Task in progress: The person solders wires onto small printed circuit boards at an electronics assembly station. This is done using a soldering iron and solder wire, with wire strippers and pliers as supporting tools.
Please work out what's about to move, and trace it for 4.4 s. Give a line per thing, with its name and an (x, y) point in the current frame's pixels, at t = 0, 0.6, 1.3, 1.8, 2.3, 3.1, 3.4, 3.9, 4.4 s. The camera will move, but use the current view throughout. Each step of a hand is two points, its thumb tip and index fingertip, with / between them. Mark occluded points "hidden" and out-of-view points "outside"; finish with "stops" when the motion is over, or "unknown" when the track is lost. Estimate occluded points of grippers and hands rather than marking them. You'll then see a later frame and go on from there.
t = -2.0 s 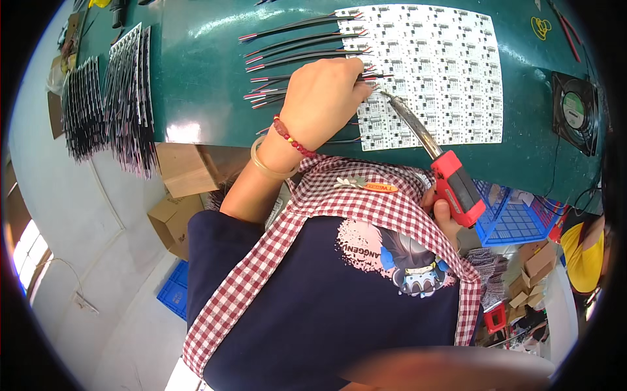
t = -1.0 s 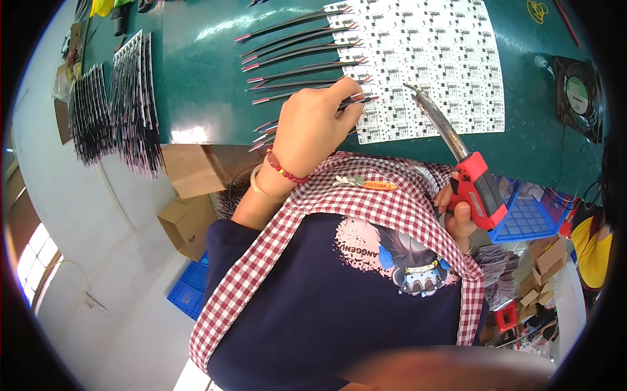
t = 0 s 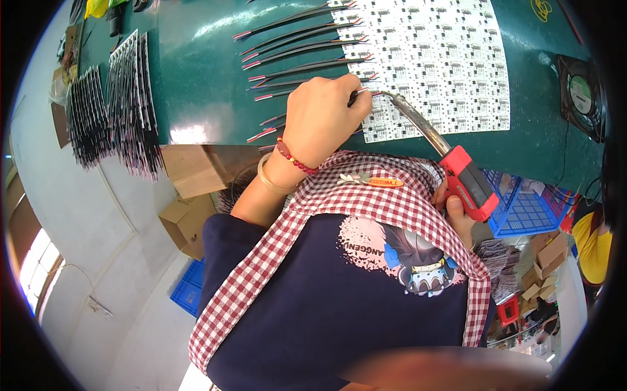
red soldering gun: (458, 166) (463, 168) (470, 171) (459, 171) (462, 173) (457, 175) (457, 177) (462, 178) (476, 179)
small bunch of black wires: (315, 110) (312, 111) (312, 110) (311, 106) (309, 106) (310, 102) (310, 101) (309, 102) (251, 69)
left hand: (365, 94)/(351, 100) (363, 96)/(349, 98) (366, 94)/(353, 92) (364, 94)/(356, 90) (364, 94)/(355, 90) (367, 94)/(353, 93) (366, 93)/(353, 93) (366, 94)/(353, 94) (272, 52)/(268, 44)
right hand: (444, 198)/(438, 191) (452, 204)/(442, 185) (461, 212)/(446, 190) (440, 205)/(437, 193) (447, 207)/(440, 195) (441, 205)/(438, 196) (438, 208)/(437, 201) (443, 213)/(439, 200) (463, 215)/(456, 173)

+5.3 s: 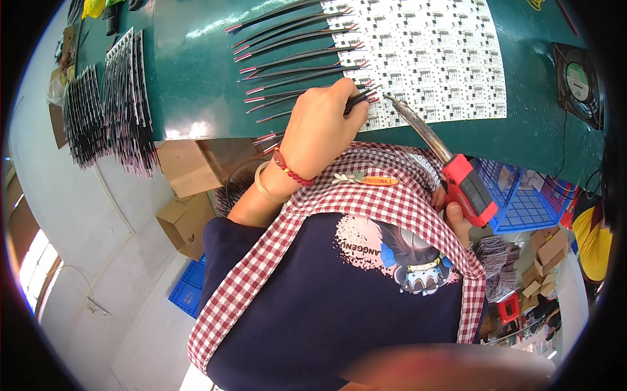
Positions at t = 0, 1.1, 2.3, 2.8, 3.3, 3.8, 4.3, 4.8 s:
red soldering gun: (458, 172) (455, 172) (463, 179) (454, 181) (464, 179) (511, 121) (513, 122) (472, 155)
white circuit board panel: (424, 53) (424, 53) (424, 53) (424, 53) (424, 53) (424, 46) (425, 33) (425, 33)
small bunch of black wires: (318, 115) (316, 118) (313, 112) (311, 113) (314, 112) (311, 108) (295, 77) (318, 111)
left hand: (364, 107)/(351, 105) (365, 105)/(350, 106) (363, 104)/(351, 98) (362, 106)/(353, 98) (364, 107)/(355, 98) (370, 113)/(356, 92) (323, 56)/(333, 48) (368, 96)/(358, 95)
right hand: (445, 206)/(442, 188) (440, 205)/(438, 191) (449, 211)/(440, 201) (436, 208)/(438, 200) (449, 215)/(441, 194) (514, 164)/(480, 119) (514, 165)/(481, 125) (476, 194)/(453, 163)

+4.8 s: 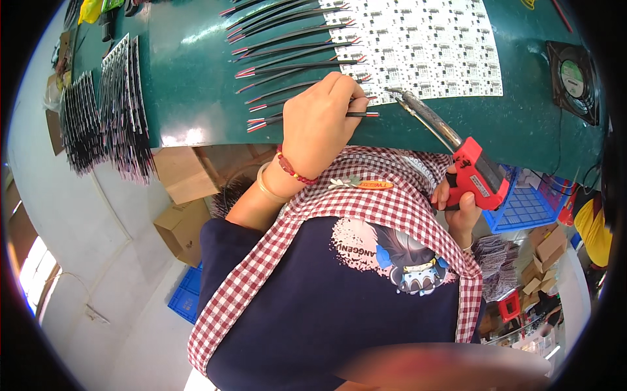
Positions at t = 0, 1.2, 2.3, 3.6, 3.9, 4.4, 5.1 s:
red soldering gun: (468, 157) (465, 169) (456, 172) (458, 179) (455, 179) (462, 177) (529, 152)
small bunch of black wires: (313, 117) (315, 117) (313, 111) (310, 110) (310, 111) (308, 109) (184, 34)
left hand: (363, 101)/(353, 101) (363, 100)/(347, 103) (362, 104)/(352, 103) (359, 105)/(351, 102) (360, 106)/(349, 105) (357, 107)/(347, 104) (206, 33)/(204, 26)
right hand: (473, 196)/(449, 165) (457, 207)/(445, 171) (444, 208)/(433, 193) (441, 212)/(433, 200) (440, 211)/(432, 200) (450, 212)/(435, 199) (526, 190)/(502, 146)

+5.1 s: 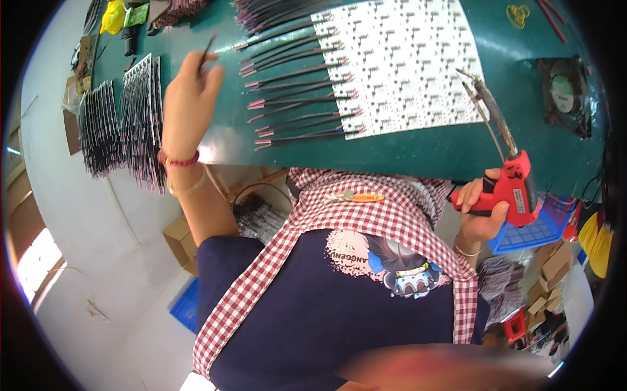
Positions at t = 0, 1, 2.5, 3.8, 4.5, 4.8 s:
red soldering gun: (515, 171) (555, 133) (475, 120) (470, 140) (467, 138) (479, 143)
bunch of black wires: hidden outside (324, 48) (355, 63) stops
left hand: (219, 65)/(217, 58) outside (350, 54)/(346, 45) (378, 69)/(368, 64) stops
right hand: (511, 208)/(489, 167) (554, 172)/(525, 131) (491, 161)/(459, 144) (468, 179)/(454, 171) (460, 176)/(445, 187) (471, 182)/(461, 162)

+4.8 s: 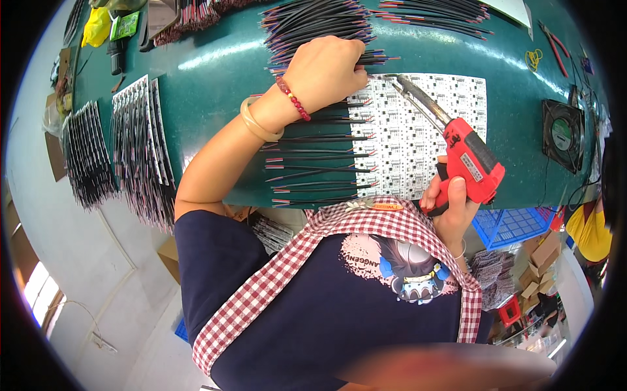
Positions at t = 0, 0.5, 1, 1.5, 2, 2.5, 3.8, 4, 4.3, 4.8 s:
red soldering gun: (460, 139) (448, 137) (446, 138) (444, 138) (461, 147) (466, 159) (444, 158) stops
bunch of black wires: (336, 64) (335, 67) (336, 69) (336, 70) (338, 69) (316, 88) (334, 88) stops
left hand: (360, 68)/(348, 61) (359, 69)/(348, 65) (359, 73)/(349, 67) (361, 72)/(349, 68) (364, 71)/(354, 62) (353, 84)/(346, 75) (364, 95)/(349, 87) stops
right hand: (456, 175)/(443, 156) (444, 173)/(433, 165) (440, 173)/(429, 169) (437, 172)/(424, 185) (458, 182)/(443, 162) (466, 192)/(447, 172) (436, 195)/(427, 173) stops

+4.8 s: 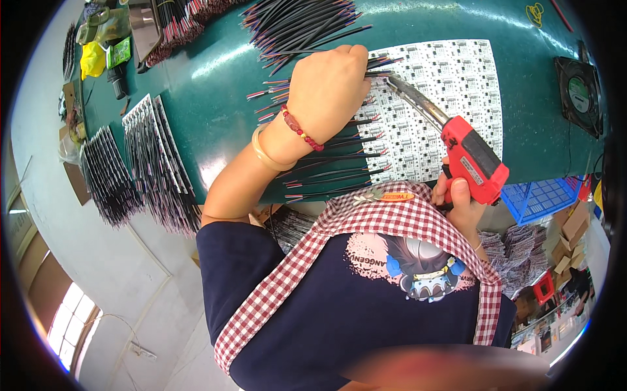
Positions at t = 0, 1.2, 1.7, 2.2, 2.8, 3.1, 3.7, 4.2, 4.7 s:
red soldering gun: (459, 137) (469, 162) (452, 157) (452, 161) (447, 158) (455, 159) (450, 160) (451, 159) (460, 161)
bunch of black wires: (331, 76) (329, 99) (329, 88) (330, 90) stops
left hand: (363, 75)/(350, 68) (357, 96)/(349, 87) (360, 90)/(347, 84) stops
right hand: (456, 179)/(446, 157) (461, 203)/(448, 186) (440, 196)/(435, 194) (438, 199)/(433, 191) (434, 196)/(432, 190) (438, 197)/(434, 191) (436, 199)/(433, 195) (437, 197)/(438, 178) (447, 200)/(443, 172)

